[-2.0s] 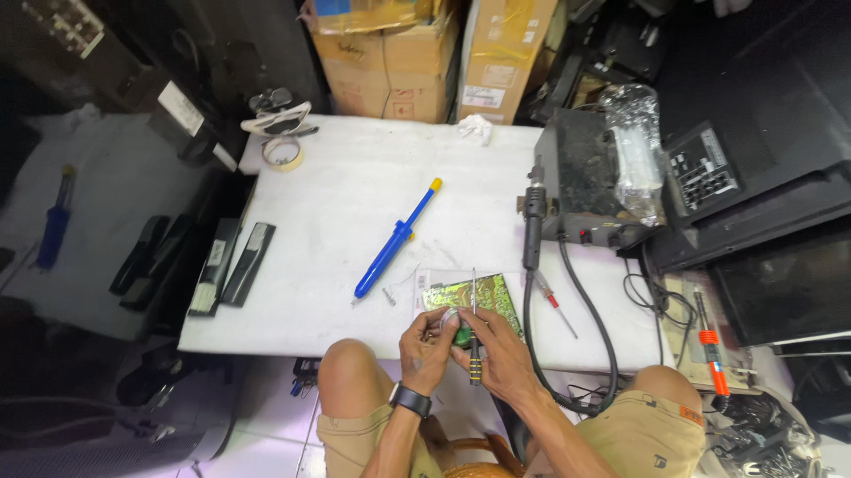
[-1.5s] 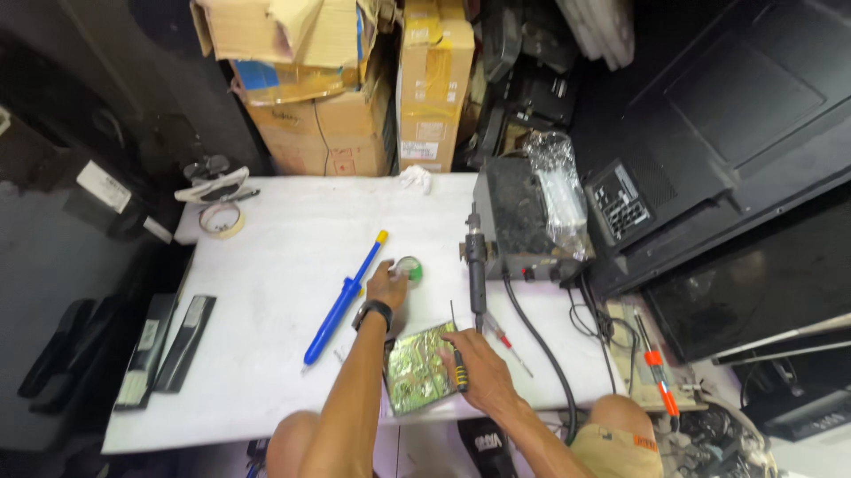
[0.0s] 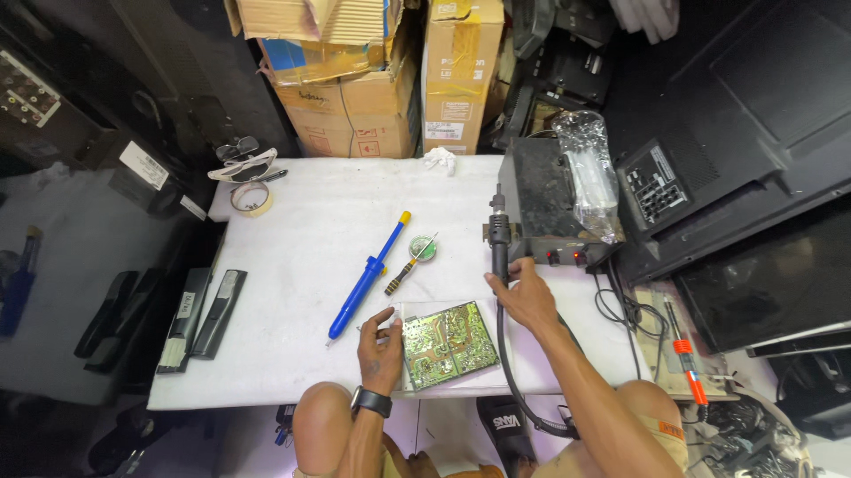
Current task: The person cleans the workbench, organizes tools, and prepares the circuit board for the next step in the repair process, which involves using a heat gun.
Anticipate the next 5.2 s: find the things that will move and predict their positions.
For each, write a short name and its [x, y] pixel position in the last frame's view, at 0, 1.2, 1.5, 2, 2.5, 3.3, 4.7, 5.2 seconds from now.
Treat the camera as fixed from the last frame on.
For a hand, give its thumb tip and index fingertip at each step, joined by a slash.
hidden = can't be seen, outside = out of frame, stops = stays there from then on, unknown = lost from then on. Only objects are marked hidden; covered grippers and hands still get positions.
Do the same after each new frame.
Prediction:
black hot air gun with hose: [500, 244] [490, 389] [504, 444] [519, 467] [516, 438] [514, 437] [533, 462] [523, 459]
left hand: [398, 321]/[392, 311] [504, 405]/[489, 365] [497, 443]/[504, 416] [511, 462]/[516, 438] [503, 474]/[510, 419] [500, 447]/[509, 416] [527, 463]/[528, 431] [508, 452]/[515, 426]
right hand: [489, 275]/[512, 268] [483, 394]/[496, 355] [487, 442]/[501, 398] [546, 458]/[522, 396] outside outside [548, 291]/[571, 272] [543, 290]/[560, 268]

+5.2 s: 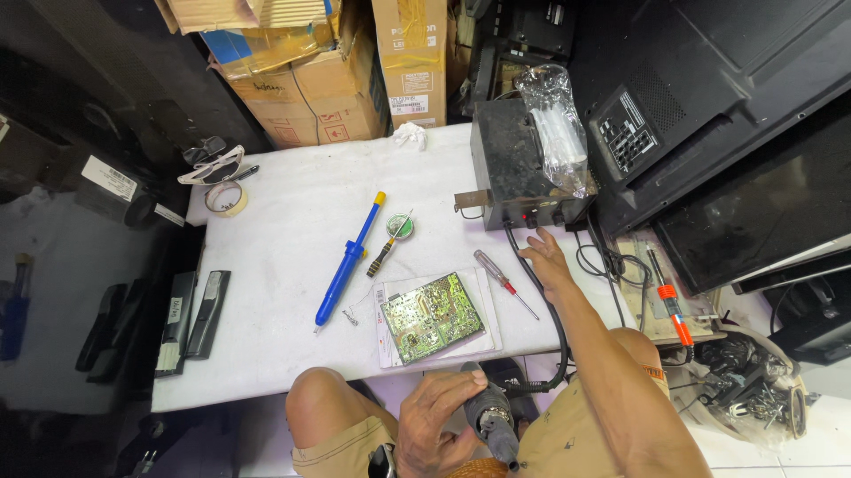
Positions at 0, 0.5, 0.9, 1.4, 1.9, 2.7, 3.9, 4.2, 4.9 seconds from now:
black hot air gun with hose: [489, 413] [487, 413] [489, 412] [488, 412] [481, 414] [476, 394] [474, 404] stops
left hand: [476, 408]/[478, 383] [475, 407]/[474, 381] [475, 406]/[477, 381] [474, 405]/[475, 383] [467, 410]/[469, 386] [460, 415]/[466, 381] [470, 404]/[465, 380] [472, 423]/[468, 381] [469, 407]/[465, 382]
right hand: [521, 253]/[538, 229] [521, 255]/[537, 230] [522, 256]/[540, 227] [521, 256]/[540, 227] [522, 255]/[539, 227] [478, 477]/[443, 458] [518, 462]/[477, 454] outside/[453, 470] outside/[458, 471]

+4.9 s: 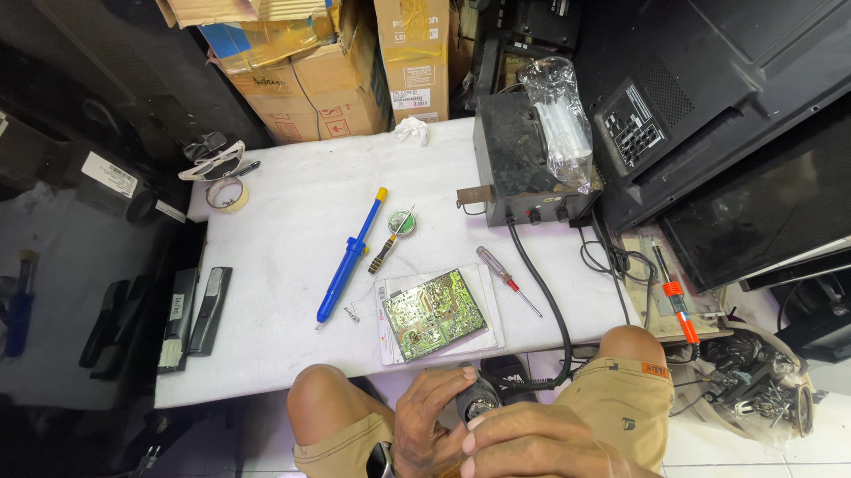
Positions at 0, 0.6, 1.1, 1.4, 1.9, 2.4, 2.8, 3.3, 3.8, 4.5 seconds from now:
black hot air gun with hose: [479, 401] [481, 408] [488, 412] [490, 414] [490, 413] [490, 414] [489, 412] [480, 404] [473, 394] [462, 401]
right hand: outside/[460, 470] [572, 437]/[531, 409] [548, 244]/[573, 229] [548, 240]/[568, 221] [543, 246]/[572, 221] [543, 246]/[572, 220] [543, 247]/[573, 220] [547, 242]/[580, 224] [491, 450]/[440, 451] [511, 452]/[470, 457]

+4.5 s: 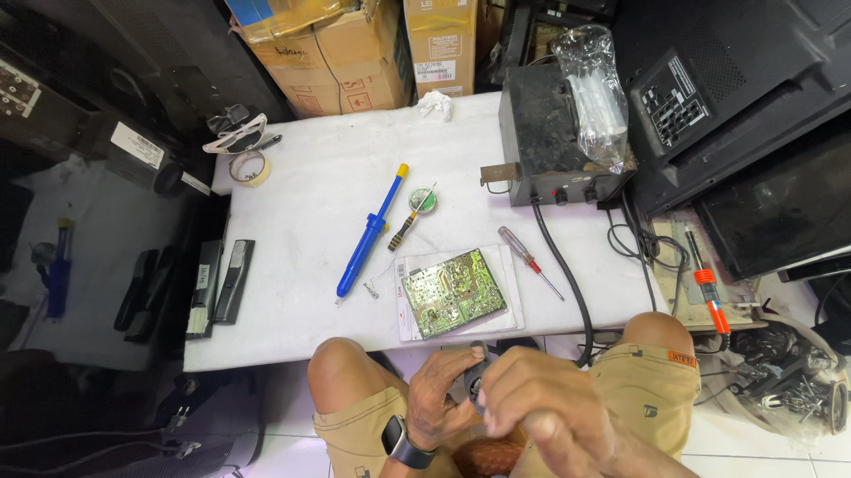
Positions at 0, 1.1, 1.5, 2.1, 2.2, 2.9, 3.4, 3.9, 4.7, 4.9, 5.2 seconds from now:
black hot air gun with hose: [476, 381] [432, 352] [382, 281] [423, 254] [426, 255] [434, 255] [439, 262] [444, 272] [431, 261] [404, 256] [393, 267]
left hand: [481, 387]/[476, 359] [468, 370]/[436, 334] [387, 283]/[372, 271] [453, 283]/[423, 274] [439, 272]/[411, 281] [452, 263]/[445, 249] [470, 267]/[449, 263] [475, 271]/[457, 272] [454, 251]/[453, 252] [440, 249]/[426, 255] [420, 253]/[405, 269]
right hand: [528, 436]/[485, 438] [453, 448]/[428, 427] [532, 355]/[519, 321] [543, 259]/[523, 251] [546, 252]/[525, 246] [480, 223]/[476, 213] [446, 240]/[444, 233] [454, 257]/[444, 249] [430, 246]/[423, 233] [434, 299]/[439, 252] [470, 361]/[466, 337]

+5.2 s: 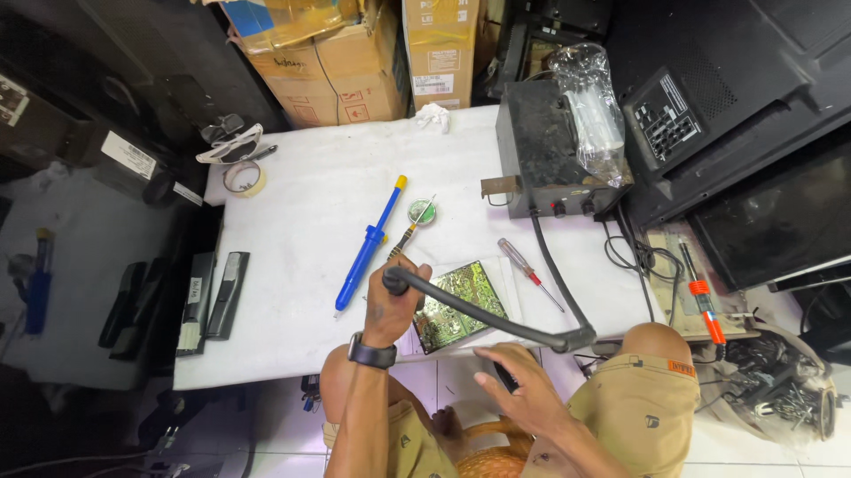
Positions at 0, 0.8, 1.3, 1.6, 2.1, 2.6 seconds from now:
green circuit board: [453, 307] [453, 307] [453, 307] [453, 307] [451, 292] [462, 291]
black hot air gun with hose: [399, 283] [408, 275] [411, 288] [406, 289] [411, 288] [420, 281]
left hand: [427, 268]/[411, 285] [408, 265]/[412, 250] [415, 286]/[424, 272] [409, 290]/[415, 272] [410, 284]/[418, 268] [418, 274]/[424, 261]
right hand: [477, 377]/[472, 353] [501, 367]/[499, 349] [501, 361]/[503, 345] [474, 365]/[470, 358] [489, 312]/[491, 312] [520, 304]/[534, 294]

